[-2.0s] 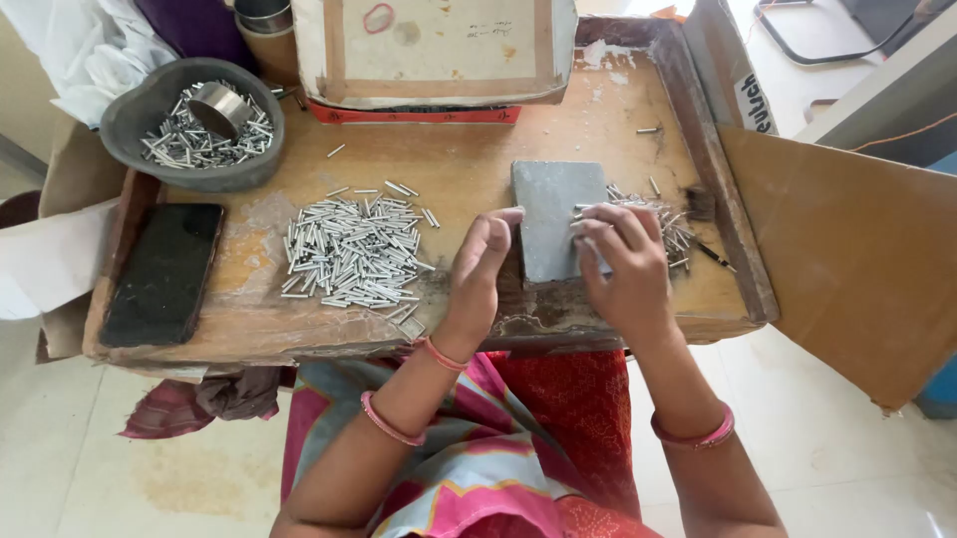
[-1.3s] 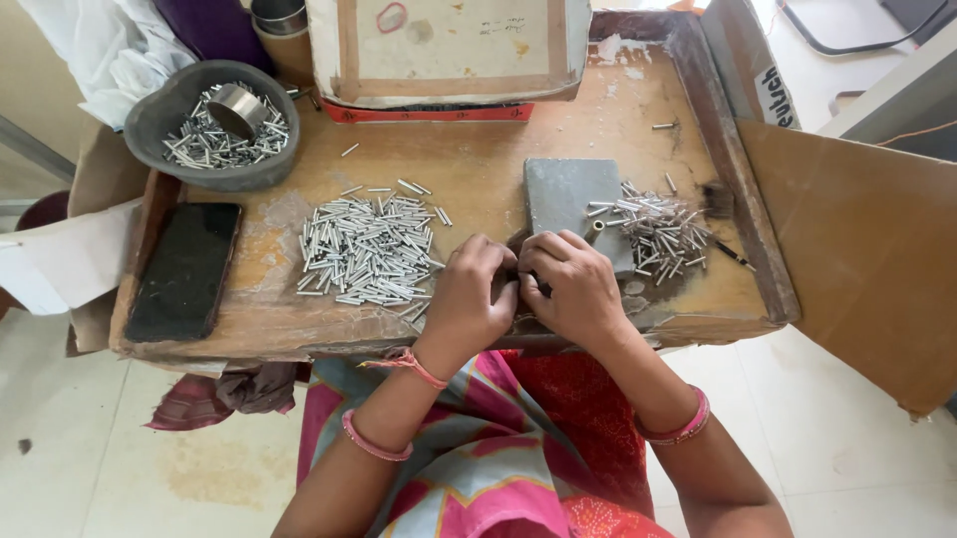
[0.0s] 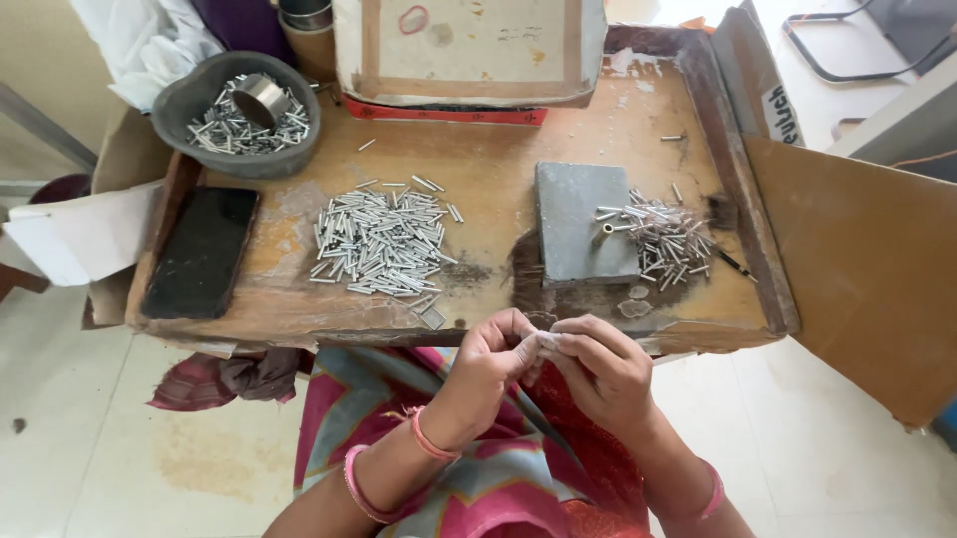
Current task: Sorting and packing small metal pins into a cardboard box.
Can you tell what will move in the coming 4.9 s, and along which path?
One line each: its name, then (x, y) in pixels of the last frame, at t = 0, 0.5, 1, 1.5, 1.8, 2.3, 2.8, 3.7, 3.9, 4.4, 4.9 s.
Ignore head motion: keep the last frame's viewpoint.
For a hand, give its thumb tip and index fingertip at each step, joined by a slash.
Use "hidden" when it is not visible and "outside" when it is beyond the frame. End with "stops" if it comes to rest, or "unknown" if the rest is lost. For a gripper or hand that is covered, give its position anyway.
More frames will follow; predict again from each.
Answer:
small metal pin: hidden hidden (566, 316) (554, 340) (555, 335) (569, 356) (566, 353) (566, 350) (564, 347) (568, 356) (565, 359)
left hand: (538, 337)/(535, 346) (448, 264)/(462, 246) (555, 329)/(565, 316) (549, 361)/(560, 339) (548, 357)/(564, 348) (562, 361)/(551, 358) (554, 357)/(545, 352) (554, 358)/(546, 356) (553, 357)/(545, 353) (556, 356)/(551, 354) (561, 365)/(550, 361)
right hand: (549, 349)/(556, 338) (554, 327)/(563, 320) (588, 319)/(579, 318) (579, 358)/(569, 335) (585, 358)/(588, 351) (590, 364)/(589, 354) (592, 364)/(591, 357) (577, 359)/(578, 354) (573, 359)/(574, 352) (581, 363)/(585, 337) (581, 362)/(585, 352)

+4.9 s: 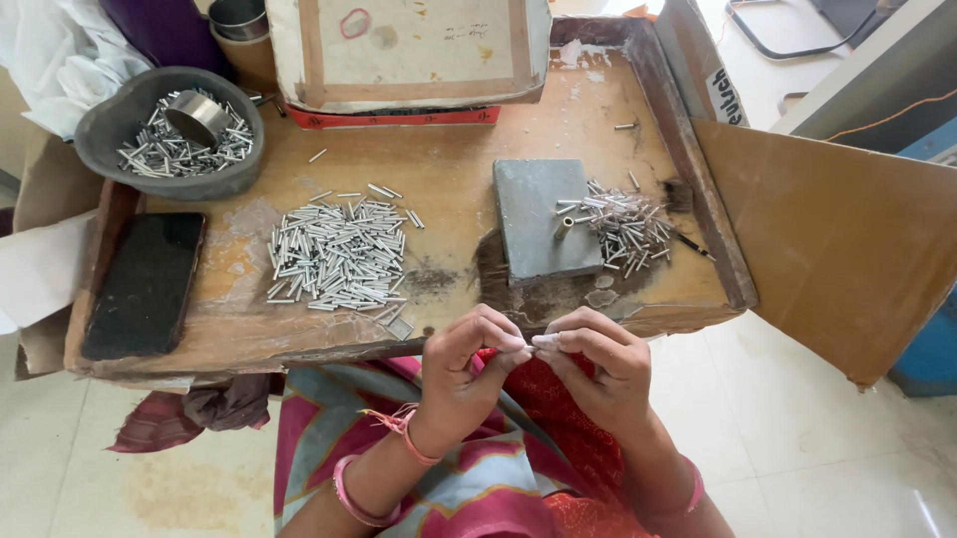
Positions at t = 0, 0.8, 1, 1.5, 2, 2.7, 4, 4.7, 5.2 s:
small metal pin: (529, 348) (468, 313) (493, 324) (524, 306) (539, 256) (487, 273) (507, 317) hidden hidden
small metal pin: hidden hidden hidden hidden hidden hidden hidden (458, 268) (527, 309)
left hand: (526, 354)/(514, 351) (456, 318)/(445, 315) (484, 329)/(475, 332) (517, 303)/(507, 307) (512, 254)/(499, 224) (480, 280)/(478, 257) (502, 322)/(499, 326) (449, 283)/(457, 263) (516, 325)/(525, 305)
right hand: (546, 349)/(548, 339) (482, 321)/(481, 294) (505, 323)/(509, 317) (533, 302)/(535, 294) (546, 259)/(546, 253) (496, 278)/(495, 266) (517, 321)/(521, 313) (524, 306)/(528, 301) (544, 308)/(537, 310)

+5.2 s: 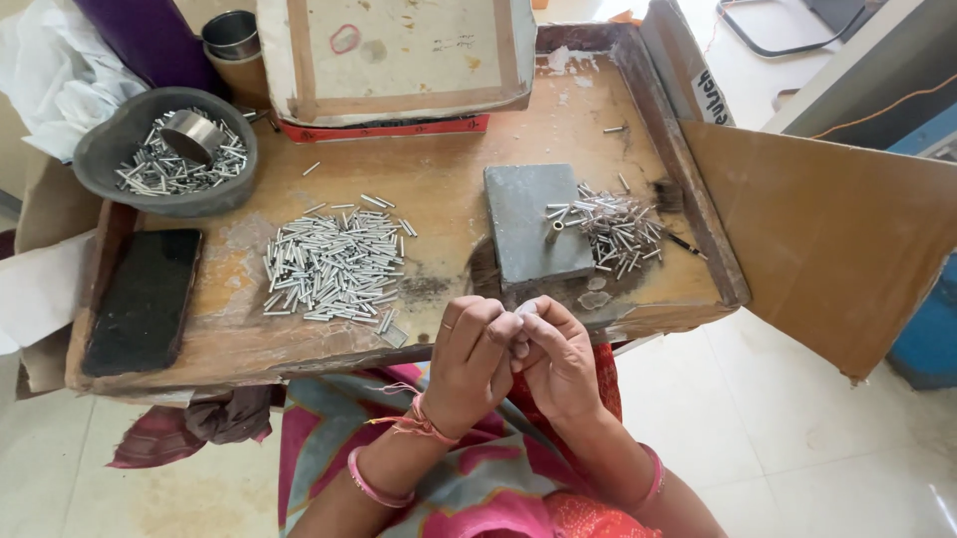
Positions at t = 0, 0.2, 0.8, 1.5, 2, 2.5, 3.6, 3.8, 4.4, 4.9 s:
white cardboard box base: (40, 290) (40, 290) (40, 290) (40, 290) (40, 290) (40, 290) outside outside (374, 402) (316, 356)
white cardboard box lid: (40, 284) (40, 284) (40, 284) (40, 284) (40, 284) (40, 284) outside outside (391, 386) (509, 192)
small metal pin: (517, 317) (512, 329) (524, 338) (520, 327) (526, 339) (535, 333) hidden hidden hidden hidden
left hand: (507, 334)/(514, 314) (506, 345)/(514, 321) (518, 346)/(506, 340) (512, 341)/(501, 337) (514, 338)/(513, 344) (531, 338)/(516, 338) outside outside (406, 401)/(312, 305) (348, 368)/(307, 308)
right hand: (535, 315)/(529, 317) (533, 333)/(522, 321) (549, 341)/(546, 331) (531, 340)/(533, 331) (539, 341)/(542, 325) (545, 338)/(551, 331) (593, 252)/(605, 243) (555, 279)/(570, 268) (451, 422)/(440, 340) (528, 261)/(542, 190)

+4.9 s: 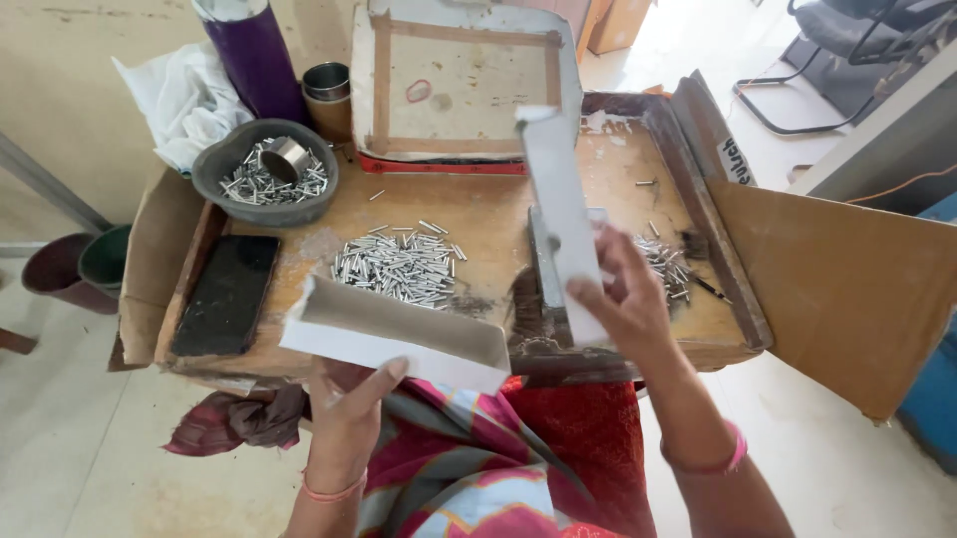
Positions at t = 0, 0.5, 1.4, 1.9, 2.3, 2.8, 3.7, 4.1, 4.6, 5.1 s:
white cardboard box base: (396, 338) (410, 277) (407, 271) (400, 273) (404, 273) (426, 265) (488, 284) (447, 255) (416, 254) (414, 254)
white cardboard box lid: (561, 221) (540, 127) (561, 137) stops
large bunch of metal pins with fine wires: (667, 265) (667, 265) (668, 265) (651, 264) (644, 255) (675, 208) (455, 262) (425, 243) (406, 245) (402, 243)
thin black pen-like tool: (707, 287) (707, 287) (707, 287) (707, 287) (707, 287) (707, 287) (707, 287) (707, 287) (707, 287) (703, 310)
left hand: (402, 366)/(371, 311) (421, 311)/(387, 269) (414, 302)/(373, 255) (402, 302)/(364, 259) (405, 301)/(367, 260) (413, 296)/(384, 264) (479, 305)/(460, 258) (440, 287)/(419, 251) (409, 285)/(376, 245) (405, 286)/(376, 243)
right hand: (570, 283)/(584, 226) (558, 179)/(581, 128) (646, 286)/(650, 246) (631, 290)/(630, 248) (628, 269)/(630, 241) (658, 224)/(656, 204) (471, 286)/(430, 241) (537, 234)/(533, 224) (516, 358)/(517, 349) (685, 280)/(691, 278)

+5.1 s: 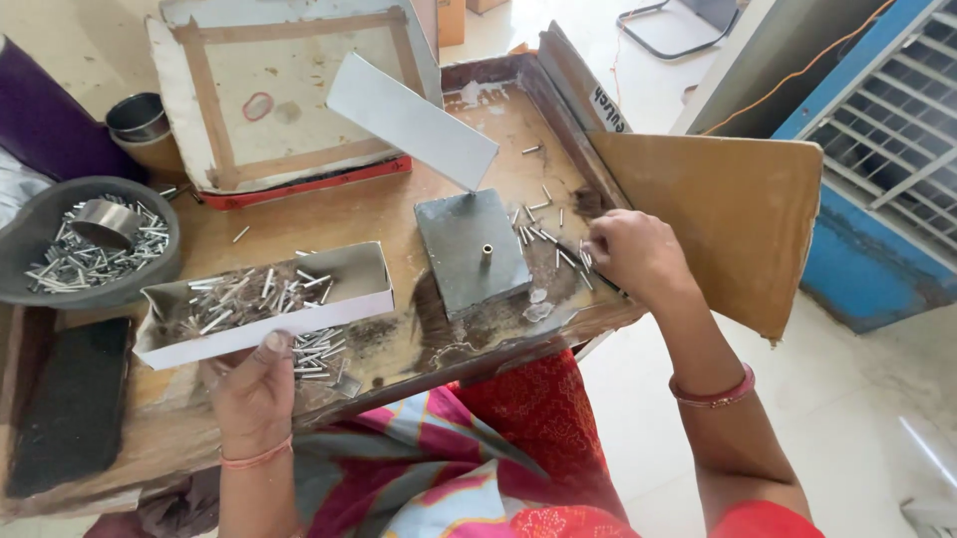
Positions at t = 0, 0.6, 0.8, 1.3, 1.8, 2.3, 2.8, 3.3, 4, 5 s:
small bunch of metal pins: (553, 244) (553, 244) (553, 244) (553, 244) (553, 244) (553, 244) (553, 244) (553, 244) (556, 265) (558, 266)
thin black pen-like tool: (601, 275) (609, 260) (611, 252) (586, 243) (585, 241) (583, 239) (577, 211) (586, 209) (600, 206) (578, 226)
left hand: (275, 338)/(225, 299) (272, 337)/(225, 296) (266, 339)/(220, 301) (268, 338)/(217, 296) (263, 345)/(216, 299) (268, 342)/(220, 307) (268, 344)/(229, 308) (266, 345)/(222, 302) stops
right hand: (581, 244)/(587, 241) (605, 262)/(611, 253) (609, 254)/(612, 248) (585, 249)/(585, 248) (525, 157)/(524, 153) (600, 255)/(611, 252) (595, 230)/(603, 229) (540, 215)/(518, 202) (561, 271)/(530, 263) (594, 250)/(601, 244)

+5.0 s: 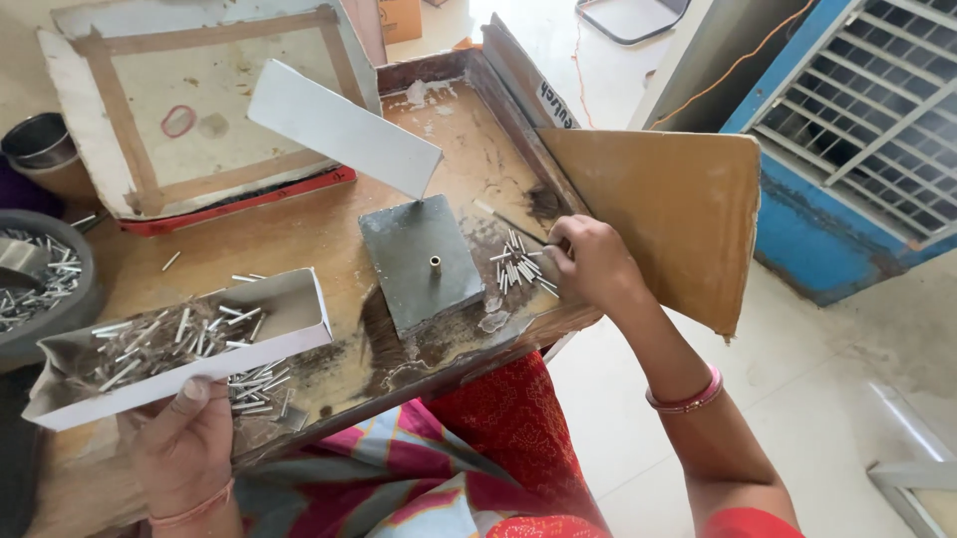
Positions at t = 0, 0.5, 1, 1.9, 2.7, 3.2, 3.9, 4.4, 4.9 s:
white cardboard box base: (182, 348) (181, 356) (341, 392) (435, 401) (418, 352) (404, 347) (395, 350) (380, 355) (373, 357)
large bunch of metal pins with fine wires: (162, 341) (161, 349) (316, 383) (408, 386) (396, 345) (385, 342) (380, 345) (364, 350) (356, 353)
small bunch of metal pins: (517, 267) (517, 267) (505, 276) (500, 268) (458, 295) (428, 338) (429, 343) (418, 347) (410, 347)
thin black pen-like tool: (523, 230) (516, 213) (503, 229) stops
left hand: (194, 385)/(146, 357) (199, 389)/(143, 349) (332, 440)/(290, 368) (424, 442)/(410, 377) (422, 396)/(398, 340) (405, 389)/(382, 340) (399, 391)/(370, 336) (383, 397)/(345, 345) (384, 399)/(355, 349)
right hand: (550, 248)/(557, 241) (538, 251)/(540, 251) (488, 305)/(489, 260) (492, 272)/(510, 260) (455, 309)/(461, 300) (484, 280)/(476, 268) (550, 291)/(556, 286) (530, 262)/(542, 258) (521, 278)/(541, 274)

